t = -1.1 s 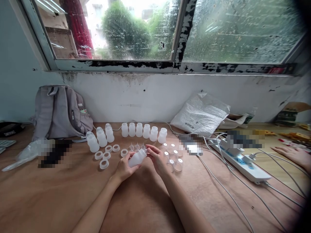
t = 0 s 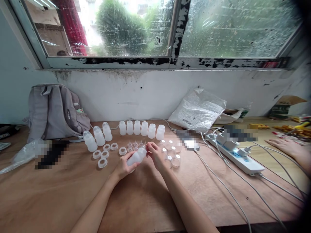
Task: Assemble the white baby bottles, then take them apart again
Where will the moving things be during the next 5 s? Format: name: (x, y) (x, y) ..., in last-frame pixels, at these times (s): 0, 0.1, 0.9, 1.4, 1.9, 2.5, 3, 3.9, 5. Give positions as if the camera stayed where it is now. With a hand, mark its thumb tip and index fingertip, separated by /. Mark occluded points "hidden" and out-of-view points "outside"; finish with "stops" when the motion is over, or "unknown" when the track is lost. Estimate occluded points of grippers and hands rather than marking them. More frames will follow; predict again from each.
white baby bottle: (136, 158) (135, 157) (135, 158) (134, 163) (134, 162) (133, 155) (134, 163) (139, 165) (132, 155)
clear bottle cap: (168, 162) (168, 162) (168, 162) (168, 162) (168, 162) (168, 162) (168, 162) (168, 162) (153, 142)
left hand: (139, 163)/(138, 153) (138, 162)/(138, 153) (139, 163)/(137, 153) (139, 161)/(139, 155) (139, 161)/(140, 155) (137, 159)/(133, 148) (134, 153)/(143, 160) (146, 164)/(146, 160) (137, 158)/(134, 151)
right hand: (147, 145)/(147, 148) (147, 146)/(145, 146) (145, 148)/(142, 145) (144, 148)/(144, 149) (145, 147)/(144, 147) (143, 148)/(141, 145) (142, 152)/(136, 146) (141, 151)/(140, 152) (157, 144)/(157, 140)

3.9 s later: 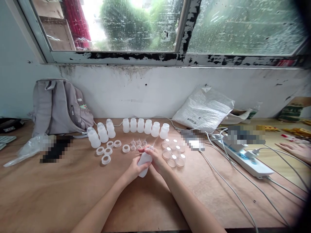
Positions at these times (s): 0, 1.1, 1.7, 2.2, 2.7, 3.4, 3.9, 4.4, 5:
white baby bottle: (144, 164) (137, 153) (142, 156) (147, 160) (149, 162) (143, 151) (145, 151) (137, 142) (119, 127)
screw ring with clear nipple: (150, 150) (145, 147) (151, 152) (154, 155) (154, 155) (143, 144) (144, 144) (134, 133) hidden
clear bottle cap: (173, 161) (158, 141) (155, 150) (156, 154) (156, 153) (143, 143) (145, 142) (134, 129) hidden
left hand: (151, 162)/(150, 158) (141, 156)/(138, 149) (145, 160)/(144, 150) (149, 164)/(147, 155) (151, 165)/(149, 156) (144, 161)/(140, 147) (142, 150)/(138, 136) (136, 130)/(134, 128) (120, 119)/(118, 118)
right hand: (146, 149)/(145, 150) (162, 143)/(162, 139) (160, 146)/(156, 144) (160, 150)/(156, 148) (159, 151)/(155, 149) (143, 156)/(144, 145) (145, 159)/(143, 149) (144, 160)/(143, 147) (144, 160)/(142, 151)

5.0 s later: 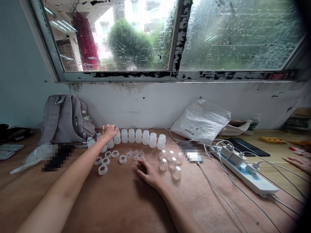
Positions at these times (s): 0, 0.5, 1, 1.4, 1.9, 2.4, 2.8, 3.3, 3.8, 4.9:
white screw ring: (123, 159) (123, 159) (123, 159) (123, 160) (124, 161) (125, 162) (126, 164) (131, 162) (134, 166) (139, 169)
clear silicone nipple: (131, 159) (131, 159) (131, 159) (131, 159) (136, 164) (135, 165) (135, 165) (135, 166) (135, 167) (139, 169)
left hand: (118, 130)/(117, 129) (116, 129)/(116, 129) (119, 135)/(120, 129) (128, 164)/(127, 156) (132, 167)/(136, 162) (127, 162)/(126, 154) (128, 164)/(128, 156) (133, 165)/(132, 156) (136, 170)/(136, 159) (139, 169)/(141, 166)
right hand: (139, 171)/(137, 162) (139, 171)/(137, 162) (140, 171)/(137, 162) (141, 170)/(137, 165) (142, 168)/(138, 163) (140, 169)/(137, 165) (139, 169)/(137, 166) (139, 169)/(137, 166) (140, 169)/(137, 169) (141, 169)/(143, 169)

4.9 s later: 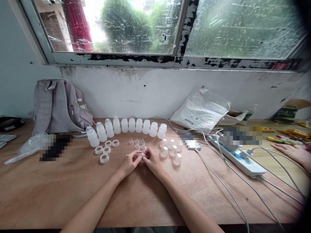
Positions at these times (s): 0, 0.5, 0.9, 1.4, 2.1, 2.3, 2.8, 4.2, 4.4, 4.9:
white screw ring: (141, 157) (142, 157) (140, 156) (140, 156) (140, 158) (139, 155) (140, 154) (140, 156) (140, 156) (135, 154)
left hand: (142, 156)/(143, 154) (140, 159)/(143, 154) (137, 156)/(141, 152) (138, 157)/(141, 154) (140, 157)/(140, 156) (139, 155)/(139, 153) (140, 157)/(140, 152) (139, 155)/(140, 154) (139, 156)/(140, 153) (135, 153)/(138, 154)

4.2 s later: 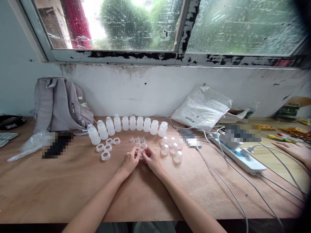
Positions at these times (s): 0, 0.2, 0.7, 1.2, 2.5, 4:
white baby bottle: (125, 124) (125, 124) (125, 124) (125, 124) (125, 147) (137, 150)
white screw ring: (141, 153) (141, 153) (136, 152) (134, 149) (144, 143) (146, 147)
clear silicone nipple: (141, 153) (141, 153) (138, 152) (136, 151) (146, 144) (149, 147)
left hand: (140, 153)/(141, 151) (140, 153)/(141, 151) (136, 150)/(139, 151) (135, 149)/(138, 149) (125, 139)/(126, 137) (138, 155)/(140, 144)
right hand: (142, 152)/(143, 153) (142, 151)/(143, 153) (141, 151)/(141, 153) (139, 151)/(141, 157) (150, 146)/(148, 149) (152, 143)/(153, 152)

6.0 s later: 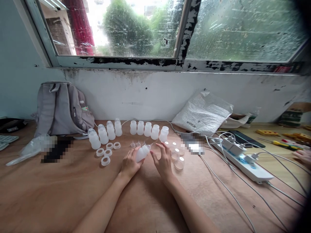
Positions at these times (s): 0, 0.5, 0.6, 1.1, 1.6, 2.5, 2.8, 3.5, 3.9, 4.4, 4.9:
white baby bottle: (141, 154) (140, 152) (139, 152) (142, 158) (144, 158) (146, 163) (145, 168) (145, 169) (145, 159) (126, 142) (125, 133)
clear bottle cap: (166, 154) (159, 149) (157, 147) (154, 150) (153, 153) (160, 159) (160, 167) (159, 169) (156, 155) (126, 133) (125, 126)
white screw ring: (147, 148) (145, 147) (145, 147) (148, 153) (150, 154) (154, 160) (155, 166) (154, 168) (151, 157) (126, 135) (125, 128)
clear silicone nipple: (150, 146) (148, 144) (147, 144) (150, 151) (153, 153) (159, 159) (159, 166) (158, 168) (155, 156) (126, 133) (124, 126)
left hand: (144, 158)/(141, 147) (141, 157)/(138, 146) (141, 157)/(138, 146) (143, 163)/(144, 150) (144, 163)/(145, 150) (147, 169)/(149, 156) (146, 174)/(151, 160) (147, 176)/(150, 162) (148, 164)/(145, 152) (127, 147)/(123, 140) (128, 139)/(124, 134)
right hand: (153, 152)/(155, 145) (158, 150)/(159, 145) (159, 149)/(162, 143) (158, 152)/(159, 145) (154, 150)/(154, 149) (166, 145)/(157, 148) (159, 146)/(153, 157) (153, 148)/(151, 162) (158, 146)/(155, 151) (158, 147)/(154, 151) (156, 147)/(152, 152)

